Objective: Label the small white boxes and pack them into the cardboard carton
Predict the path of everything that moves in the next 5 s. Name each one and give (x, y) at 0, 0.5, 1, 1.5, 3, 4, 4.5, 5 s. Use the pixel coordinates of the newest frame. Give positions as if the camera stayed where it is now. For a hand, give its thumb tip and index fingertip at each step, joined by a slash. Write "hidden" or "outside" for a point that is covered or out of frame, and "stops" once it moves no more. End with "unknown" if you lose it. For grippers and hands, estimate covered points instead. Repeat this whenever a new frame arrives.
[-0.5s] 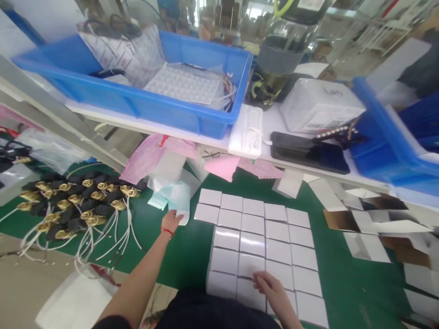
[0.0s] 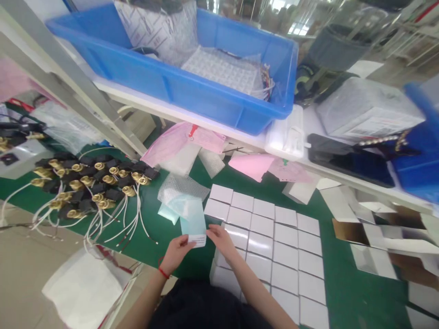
light blue label backing strip: (188, 218) (196, 214) (209, 214) (236, 221) (215, 226) (179, 239) (187, 213) (188, 211)
left hand: (197, 242)/(196, 244) (175, 215)/(174, 208) (206, 225)/(208, 216) (200, 225)/(204, 237) (190, 247)/(187, 247) (172, 218)/(161, 231) (216, 215)/(214, 209) (222, 198)/(217, 203)
right hand: (206, 232)/(208, 229) (222, 238)/(219, 232) (246, 216)/(240, 214) (293, 230)/(288, 226) (252, 211)/(252, 210) (191, 279)/(185, 274) (219, 217)/(216, 215) (224, 201)/(224, 204)

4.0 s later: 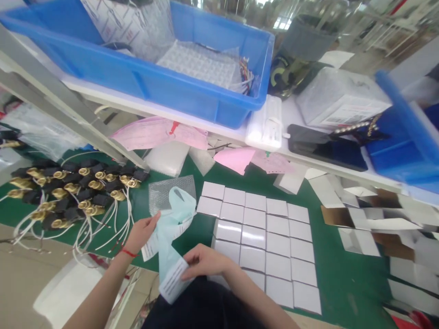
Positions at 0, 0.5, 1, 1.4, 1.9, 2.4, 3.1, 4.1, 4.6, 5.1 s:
light blue label backing strip: (170, 239) (177, 213) (180, 211) (182, 207) (178, 213) (178, 213) (178, 213) (181, 214) (181, 223) (181, 223)
white printed label: hidden hidden (213, 197) (214, 187) (213, 188) (213, 187) hidden (214, 187) stops
white printed label: hidden hidden hidden hidden hidden hidden hidden hidden (207, 216) (210, 208)
left hand: (162, 219)/(152, 233) (206, 213)/(204, 207) (213, 196)/(208, 201) (213, 190)/(208, 197) (203, 197)/(201, 204) (214, 197)/(218, 192) (216, 198)/(222, 191) (204, 195)/(212, 189) (207, 215)/(201, 220) (205, 206)/(202, 211)
right hand: (182, 278)/(177, 274) (210, 214)/(207, 213) (215, 198)/(215, 201) (216, 192)/(216, 196) (218, 190)/(215, 194) (218, 190)/(216, 194) (219, 193)/(216, 195) (212, 199)/(212, 202) (210, 220)/(210, 221) (214, 210)/(214, 213)

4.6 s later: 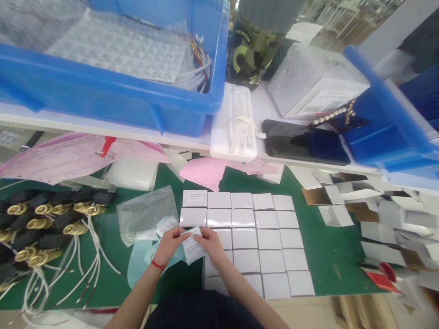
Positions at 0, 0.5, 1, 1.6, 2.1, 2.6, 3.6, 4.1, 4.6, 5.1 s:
light blue label backing strip: (161, 250) (162, 250) (160, 251) (158, 251) (159, 250) (159, 249) (172, 249) (174, 245) stops
white printed label: (191, 234) (194, 222) (195, 217) (195, 216) (195, 216) (194, 216) (190, 216) stops
left hand: (191, 233)/(185, 238) (187, 222)/(185, 228) (183, 223)/(183, 223) (196, 230)/(202, 220) (197, 229)/(203, 218) (184, 229)/(191, 218) (220, 205)/(217, 213) (221, 208)/(225, 202) (229, 206)/(230, 200) (229, 206)/(230, 199)
right hand: (195, 237)/(196, 237) (199, 224)/(200, 226) (201, 220)/(200, 225) (201, 218)/(200, 228) (201, 219)/(200, 229) (196, 225)/(197, 229) (224, 206)/(222, 207) (226, 200)/(224, 207) stops

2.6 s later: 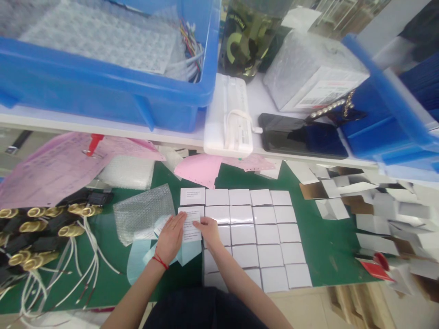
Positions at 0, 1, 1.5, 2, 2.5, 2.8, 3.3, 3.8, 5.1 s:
light blue label backing strip: (156, 249) (169, 248) (172, 244) (173, 241) (173, 241) (177, 242) (180, 250) (184, 258) (181, 249)
white printed label: hidden hidden hidden hidden hidden hidden (219, 233) (222, 235) (218, 216)
left hand: (181, 227)/(188, 216) (217, 203)/(215, 210) (219, 205)/(222, 199) (226, 203)/(227, 197) (227, 203)/(227, 196) (215, 199)/(216, 194) (212, 211)/(210, 210) (220, 228)/(213, 240) (213, 213)/(212, 216)
right hand: (194, 223)/(195, 227) (222, 204)/(220, 205) (224, 197)/(222, 204) (224, 197)/(221, 205) (224, 197)/(220, 204) (220, 206)/(220, 209) (228, 232)/(228, 232) (232, 230)/(227, 227) (225, 214)/(223, 221)

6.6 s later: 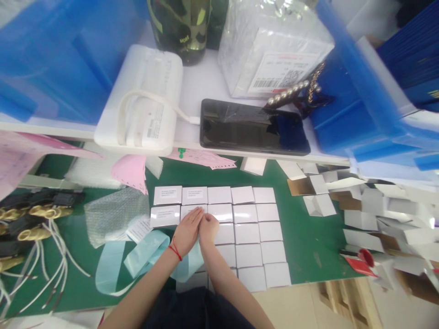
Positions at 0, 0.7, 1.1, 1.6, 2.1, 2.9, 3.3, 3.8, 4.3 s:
light blue label backing strip: (148, 254) (146, 264) (136, 272) (129, 265) outside hidden outside outside outside
left hand: (196, 224)/(204, 213) (176, 253)/(185, 249) (106, 272)/(111, 276) (94, 312)/(95, 317) outside/(2, 316) outside/(77, 285) (133, 262)/(143, 236) (147, 291)/(144, 289) (117, 312)/(120, 283)
right hand: (203, 214)/(199, 221) (187, 267)/(187, 261) (143, 323)/outside (167, 235)/(172, 215) outside unknown

